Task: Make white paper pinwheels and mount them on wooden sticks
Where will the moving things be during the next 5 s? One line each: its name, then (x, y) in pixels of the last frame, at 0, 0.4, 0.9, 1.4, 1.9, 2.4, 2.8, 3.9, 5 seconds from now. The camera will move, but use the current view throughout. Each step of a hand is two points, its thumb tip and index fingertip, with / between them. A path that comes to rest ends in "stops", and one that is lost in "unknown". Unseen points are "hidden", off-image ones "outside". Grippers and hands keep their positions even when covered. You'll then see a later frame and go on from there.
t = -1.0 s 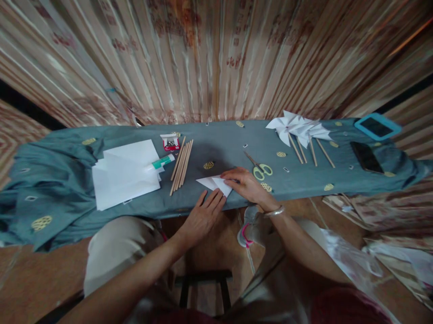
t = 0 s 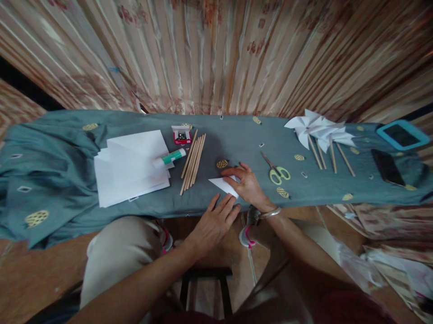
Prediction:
folded white paper triangle: (225, 186) (225, 187) (225, 186) (224, 185) (225, 186) (225, 186) (225, 186) (231, 183) (234, 181)
left hand: (231, 219)/(239, 208) (232, 220)/(239, 210) (232, 221)/(239, 210) (231, 219)/(238, 208) (220, 211)/(226, 192) (219, 210)/(226, 191) (219, 210)/(225, 190) (216, 205)/(223, 189) (217, 203)/(225, 188)
right hand: (224, 177)/(220, 176) (224, 178)/(219, 176) (223, 178)/(218, 176) (223, 178)/(218, 176) (223, 178)/(217, 176) (223, 178)/(218, 176) (222, 178)/(218, 176) (231, 187)/(246, 165) (253, 170)/(262, 153)

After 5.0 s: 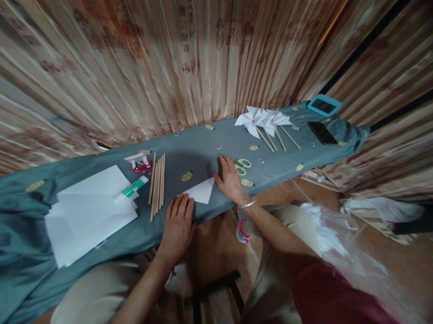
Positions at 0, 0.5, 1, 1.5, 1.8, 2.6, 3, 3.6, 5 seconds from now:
folded white paper triangle: (202, 191) (199, 192) (201, 193) (201, 193) (201, 193) (200, 193) (200, 193) (189, 186) (174, 202)
left hand: (191, 218)/(194, 200) (189, 220)/(203, 202) (188, 220)/(205, 204) (191, 220)/(207, 203) (193, 219)/(206, 205) (194, 219)/(206, 204) (194, 222)/(207, 205) (173, 197)/(171, 188) (175, 200)/(173, 192)
right hand: (216, 174)/(219, 157) (203, 197)/(210, 173) (211, 177)/(215, 163) (201, 196)/(213, 168) (206, 180)/(216, 162) (208, 180)/(208, 167) (206, 179)/(206, 167) (199, 170)/(198, 162) (186, 173)/(183, 166)

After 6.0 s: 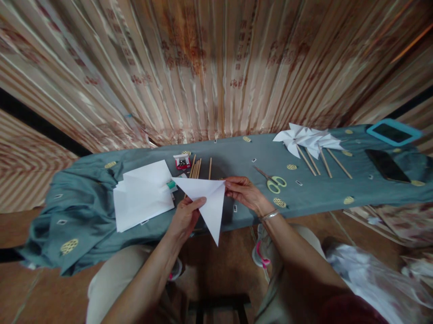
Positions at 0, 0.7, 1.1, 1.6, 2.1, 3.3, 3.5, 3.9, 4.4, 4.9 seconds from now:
folded white paper triangle: (208, 200) (209, 198) (208, 194) (205, 192) (205, 193) (203, 194) stops
left hand: (209, 198)/(206, 192) (209, 197)/(207, 191) (206, 193)/(203, 188) (206, 191)/(202, 186) stops
right hand: (226, 185)/(222, 182) (219, 171)/(216, 172) (206, 166)/(192, 178) (223, 175)/(219, 175) (222, 180)/(219, 177) (222, 182)/(219, 179) (222, 183)/(218, 180) stops

